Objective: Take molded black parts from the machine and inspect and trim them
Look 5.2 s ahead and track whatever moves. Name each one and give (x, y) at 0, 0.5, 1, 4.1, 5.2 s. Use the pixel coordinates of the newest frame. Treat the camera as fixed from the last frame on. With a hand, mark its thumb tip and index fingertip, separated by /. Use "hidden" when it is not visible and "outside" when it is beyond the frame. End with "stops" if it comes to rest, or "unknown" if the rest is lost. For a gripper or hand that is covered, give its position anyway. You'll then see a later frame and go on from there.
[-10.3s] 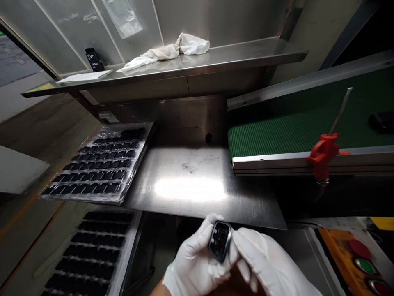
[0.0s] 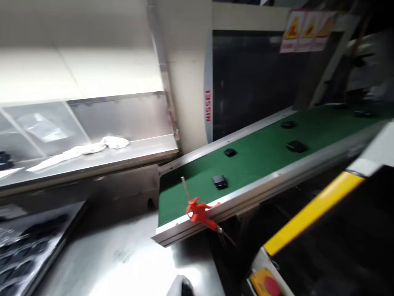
black molded plastic part: (220, 182) (220, 182) (220, 182) hidden (320, 240)

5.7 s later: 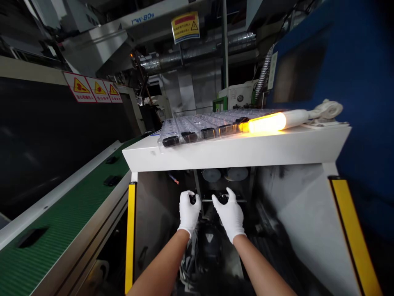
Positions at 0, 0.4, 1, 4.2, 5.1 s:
black molded plastic part: (223, 198) (222, 200) (223, 200) (193, 211) hidden
left hand: (196, 195)/(194, 195) (194, 191)/(192, 192) (199, 196)/(193, 195) outside unknown
right hand: (214, 196)/(227, 190) (215, 196)/(222, 198) (216, 197)/(222, 199) (184, 214)/(202, 201) unknown

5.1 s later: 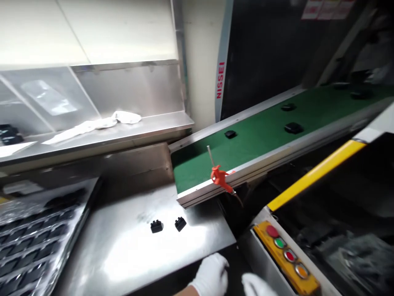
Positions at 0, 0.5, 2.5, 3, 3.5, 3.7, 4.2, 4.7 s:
black molded plastic part: (156, 226) (156, 226) (140, 259) (141, 262) (136, 264) (132, 261) (123, 264) (130, 254)
left hand: (221, 273)/(227, 265) (150, 256)/(154, 253) (125, 239)/(137, 271) unknown

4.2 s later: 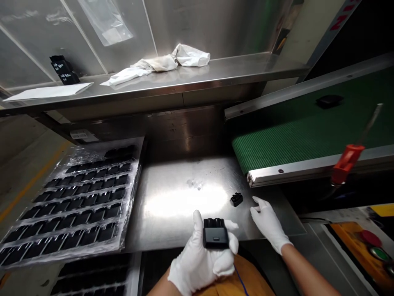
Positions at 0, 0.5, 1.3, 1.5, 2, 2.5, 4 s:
black molded plastic part: (215, 234) (203, 218) (210, 210) (211, 209) (204, 210) (204, 214) (202, 215)
black molded plastic part: (236, 199) (234, 199) (227, 208) (223, 206) (223, 212) (226, 218) (224, 218)
left hand: (200, 209)/(234, 228) (207, 213)/(212, 211) unknown
right hand: (254, 206)/(252, 197) (243, 203)/(236, 192) (226, 213)/(225, 210) (222, 208)/(220, 209) (231, 201)/(223, 216) (227, 223)/(224, 223) (235, 222)/(231, 212)

